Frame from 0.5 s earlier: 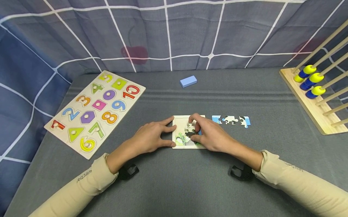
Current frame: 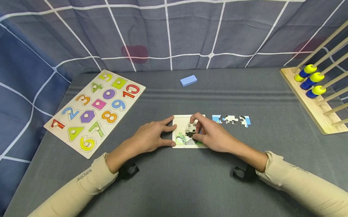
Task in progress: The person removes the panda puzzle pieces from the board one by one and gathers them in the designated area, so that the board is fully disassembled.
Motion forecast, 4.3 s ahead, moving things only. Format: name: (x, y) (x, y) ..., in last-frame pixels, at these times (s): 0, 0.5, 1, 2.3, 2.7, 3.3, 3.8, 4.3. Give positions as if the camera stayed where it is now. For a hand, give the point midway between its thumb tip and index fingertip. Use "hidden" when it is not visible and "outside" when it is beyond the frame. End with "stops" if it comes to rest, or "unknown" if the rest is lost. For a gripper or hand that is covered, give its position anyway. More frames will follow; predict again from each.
black-and-white panda face puzzle piece: (190, 131) (190, 131) (193, 132) (232, 133) (233, 133) (233, 133) (233, 133) (234, 131)
right hand: (191, 131) (192, 130) (196, 132) (234, 132) (235, 132) (236, 131) (233, 134) (233, 134)

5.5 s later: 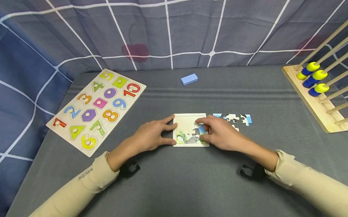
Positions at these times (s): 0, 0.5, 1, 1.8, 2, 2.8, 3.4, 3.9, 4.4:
blue sky and panda side puzzle piece: (200, 130) (200, 130) (200, 130) (199, 128) (199, 128) (200, 129) (210, 130) (230, 132) (247, 132)
right hand: (198, 132) (197, 133) (197, 133) (199, 131) (199, 131) (200, 131) (209, 133) (228, 134) (246, 133)

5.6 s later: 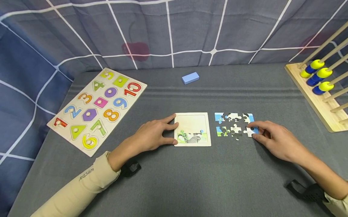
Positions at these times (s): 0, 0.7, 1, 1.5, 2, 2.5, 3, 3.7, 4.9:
right hand: (251, 131) (252, 131) (251, 129) (223, 131) (189, 137) (182, 141) (182, 140) (182, 136) (182, 134)

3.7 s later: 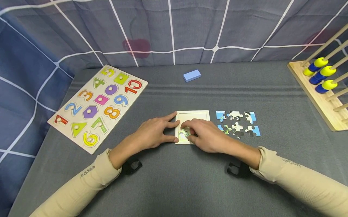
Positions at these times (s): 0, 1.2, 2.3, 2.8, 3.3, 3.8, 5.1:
green bamboo corner puzzle piece: (184, 133) (184, 135) (217, 143) (225, 147) (224, 147) (225, 147) hidden
right hand: (184, 134) (184, 133) (221, 141) (226, 145) (224, 149) (224, 149) (195, 139)

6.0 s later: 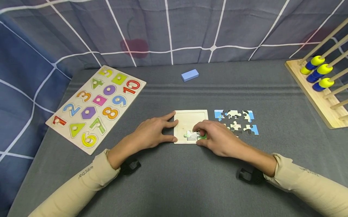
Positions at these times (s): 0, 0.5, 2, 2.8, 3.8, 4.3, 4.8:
black panda body puzzle piece with leaf: (191, 136) (192, 135) (194, 136) (226, 145) (238, 147) (238, 147) (234, 147)
right hand: (194, 140) (194, 140) (199, 136) (230, 144) (243, 147) stops

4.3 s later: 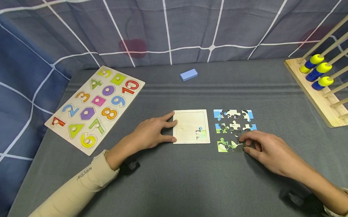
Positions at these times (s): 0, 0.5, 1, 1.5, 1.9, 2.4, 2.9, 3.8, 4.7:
green grass and panda corner puzzle piece: (201, 134) (201, 134) (201, 134) (201, 134) (201, 134) (201, 134) (201, 135) (220, 138) (256, 148)
right hand: (242, 147) (241, 145) (219, 139) (200, 135) (200, 135) (201, 134) (202, 133) (219, 135) (255, 145)

